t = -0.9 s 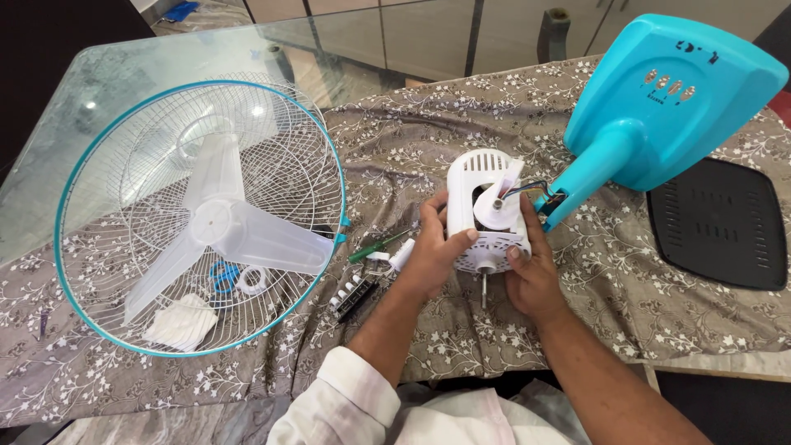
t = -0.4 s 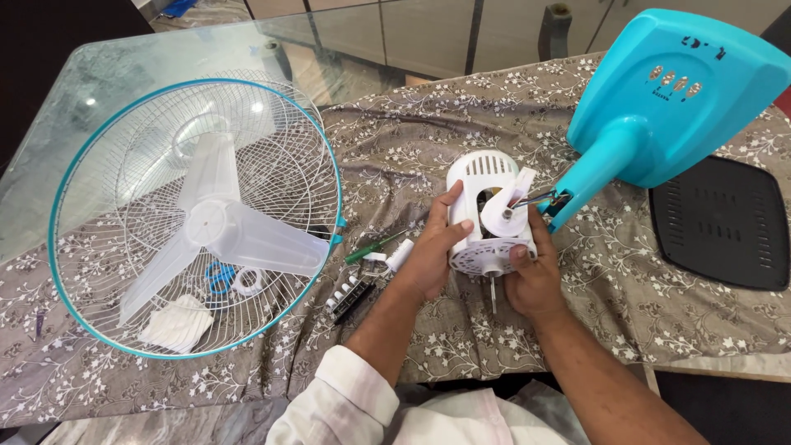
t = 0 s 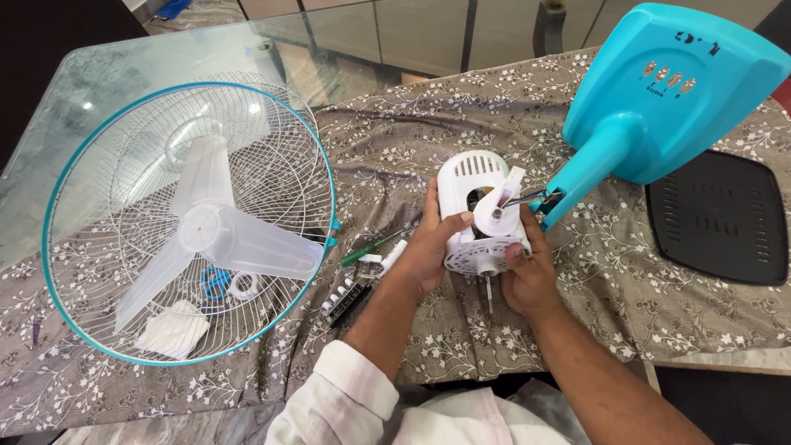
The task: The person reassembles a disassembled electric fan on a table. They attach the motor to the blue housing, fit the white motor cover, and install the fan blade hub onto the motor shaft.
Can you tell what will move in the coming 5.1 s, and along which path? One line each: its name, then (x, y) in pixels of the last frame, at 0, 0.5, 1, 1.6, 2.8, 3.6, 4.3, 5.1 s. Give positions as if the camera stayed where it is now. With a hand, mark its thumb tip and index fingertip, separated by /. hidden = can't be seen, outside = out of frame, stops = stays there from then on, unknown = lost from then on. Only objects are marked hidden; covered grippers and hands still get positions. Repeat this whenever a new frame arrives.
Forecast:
turquoise fan base with neck: (654, 103) (654, 103) (654, 103) (654, 103) (657, 98) (649, 101) (638, 108) (639, 109)
left hand: (466, 219)/(432, 182) (470, 215)/(434, 173) (485, 234)/(476, 202) (482, 234)/(474, 197) (489, 252)/(457, 193) (478, 240)/(449, 187) (484, 244)/(455, 189) (480, 246)/(450, 187)
right hand: (519, 248)/(513, 205) (527, 238)/(518, 196) (527, 240)/(516, 191) (528, 239)/(518, 193) (518, 229)/(517, 216) (513, 225)/(518, 205) (520, 228)/(527, 220) (524, 234)/(524, 219)

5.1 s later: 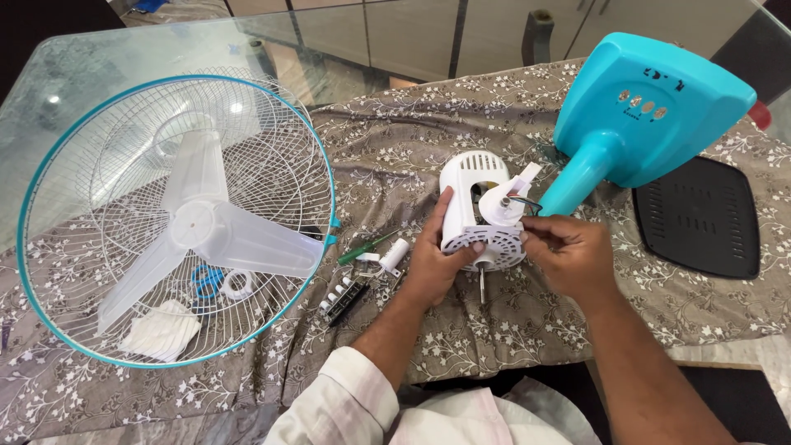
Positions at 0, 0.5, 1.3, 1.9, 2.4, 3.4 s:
white fan motor with cover: (481, 213) (482, 211) (473, 209) (470, 208) (497, 205) (493, 170)
turquoise fan base with neck: (635, 117) (636, 115) (631, 105) (610, 99) (635, 111) (623, 107)
left hand: (482, 247)/(451, 189) (482, 249)/(454, 190) (475, 243)/(446, 192) (465, 236)/(437, 188) (473, 242)/(459, 186) (485, 190)/(467, 134)
right hand: (524, 236)/(524, 221) (519, 236)/(522, 210) (504, 222)/(503, 201) (485, 238)/(495, 193) (536, 215)/(534, 184) (528, 169)/(523, 137)

